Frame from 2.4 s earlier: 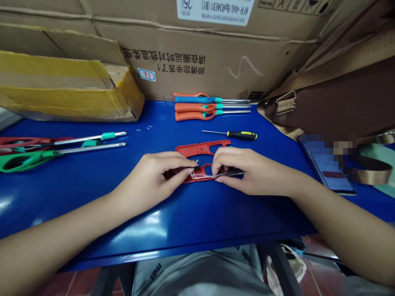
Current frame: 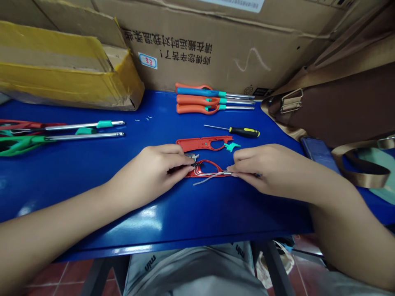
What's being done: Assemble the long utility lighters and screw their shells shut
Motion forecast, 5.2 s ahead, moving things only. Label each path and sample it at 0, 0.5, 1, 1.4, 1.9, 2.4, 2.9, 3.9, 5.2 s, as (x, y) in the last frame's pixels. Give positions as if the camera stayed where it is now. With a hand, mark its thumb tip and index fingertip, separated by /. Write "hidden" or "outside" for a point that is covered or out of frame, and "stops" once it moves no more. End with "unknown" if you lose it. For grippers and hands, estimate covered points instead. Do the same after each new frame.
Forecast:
metal lighter barrel with wired igniter: (226, 173) (226, 176) (224, 175) (225, 174) (224, 174) (220, 175) stops
left hand: (193, 167)/(197, 166) (196, 172)/(198, 171) (195, 175)/(197, 174) (195, 174)/(197, 172) (195, 173)/(198, 172) (192, 174)/(196, 172) (192, 174)/(195, 173) (197, 177)/(196, 172) (196, 176)/(195, 171)
right hand: (238, 172)/(242, 183) (224, 178)/(227, 178) (227, 174)/(230, 180) (222, 174)/(229, 174) (224, 171)/(231, 175) (217, 180)/(214, 183) (210, 179)/(220, 183) (213, 176)/(213, 181) (214, 177)/(211, 181)

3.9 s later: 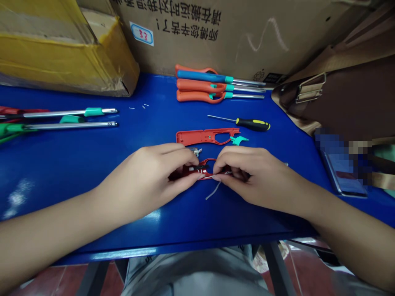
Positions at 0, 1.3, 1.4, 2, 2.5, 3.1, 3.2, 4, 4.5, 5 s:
right hand: (217, 174)/(217, 179) (218, 175)/(215, 179) (218, 175)/(214, 179) (220, 178)/(214, 180) (221, 177)/(215, 179) (223, 174)/(217, 184) (224, 173)/(217, 182) stops

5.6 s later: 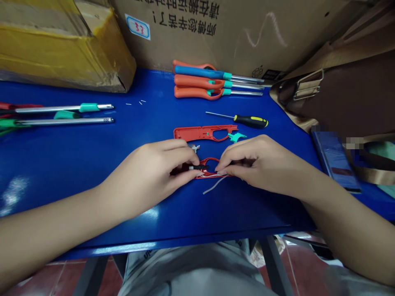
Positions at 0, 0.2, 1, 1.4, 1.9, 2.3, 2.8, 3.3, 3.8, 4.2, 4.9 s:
red lighter shell half: (201, 173) (200, 174) (204, 173) (202, 171) (199, 171) (200, 172) (192, 171) (196, 173) stops
metal lighter barrel with wired igniter: (224, 173) (224, 174) (234, 175) (241, 173) (243, 174) (243, 174) (243, 174) hidden hidden hidden hidden
teal plastic trigger: (237, 137) (237, 137) (237, 137) (237, 137) (218, 160) (214, 167) (212, 160) (209, 168) (208, 167) (210, 166) (213, 166)
left hand: (198, 171)/(196, 169) (199, 172)/(196, 170) (200, 172)/(198, 169) (195, 169)/(197, 168) (198, 166)/(212, 149) (200, 172)/(207, 165) (195, 169)/(200, 160) (192, 170)/(196, 170) (195, 170)/(199, 169) (195, 171)/(201, 169) (196, 170)/(202, 169)
right hand: (226, 167)/(218, 176) (225, 168)/(218, 177) (226, 155)/(221, 162) (245, 141)/(242, 131) (224, 156)/(229, 164) (215, 164)/(219, 174) (222, 167)/(225, 174) (221, 173)/(224, 177) (219, 174)/(221, 175) (221, 173)/(227, 179) (224, 173)/(231, 181)

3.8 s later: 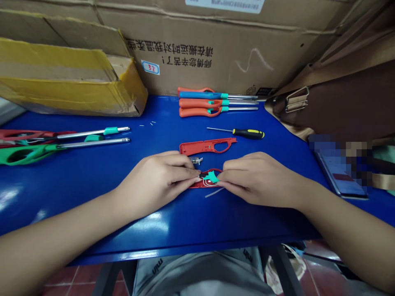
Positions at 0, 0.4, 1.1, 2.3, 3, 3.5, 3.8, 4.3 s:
right hand: (221, 183)/(224, 184) (223, 182)/(228, 188) (225, 182)/(232, 189) (227, 179)/(237, 188) (226, 181)/(230, 185) (227, 180)/(233, 186) (227, 181)/(233, 187) (225, 177)/(228, 183)

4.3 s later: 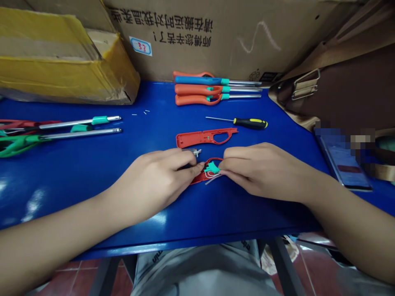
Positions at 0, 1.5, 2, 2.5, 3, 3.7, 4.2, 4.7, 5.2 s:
red lighter shell half: (201, 176) (201, 174) (201, 174) (202, 168) (203, 168) (206, 170) (205, 168) (203, 168) (198, 168)
left hand: (201, 174)/(201, 173) (196, 176)/(207, 169) (197, 178)/(208, 171) (198, 181)/(213, 173) (199, 181)/(210, 178) (202, 178)/(209, 180) (200, 178)/(212, 175) (200, 176)/(208, 179) (190, 160)/(198, 160)
right hand: (225, 170)/(228, 176) (222, 177)/(213, 175) (225, 171)/(225, 175) (225, 170)/(226, 175) (224, 168)/(223, 173) stops

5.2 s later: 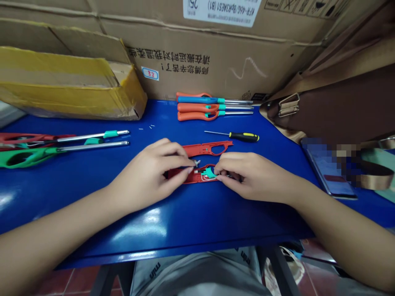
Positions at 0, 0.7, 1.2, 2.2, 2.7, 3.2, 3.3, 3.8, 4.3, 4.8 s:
red lighter shell half: (197, 177) (193, 181) (194, 181) (201, 170) stops
clear gas tank with valve: (191, 164) (183, 169) (186, 171) (188, 176) stops
left hand: (191, 169)/(198, 170) (191, 170)/(185, 168) (197, 175)/(193, 174) (202, 175)/(203, 177) (203, 177)/(202, 178) (203, 178)/(205, 179) (203, 178)/(206, 179) (199, 181)/(205, 172) (198, 178)/(206, 171) (198, 178)/(206, 172)
right hand: (220, 176)/(219, 179) (222, 177)/(219, 181) (219, 175)/(215, 180) (215, 177)/(212, 181) (217, 177)/(213, 183) (215, 177)/(210, 183) (214, 177)/(210, 183) (214, 174)/(210, 177) (216, 170)/(210, 177) (214, 170)/(210, 176)

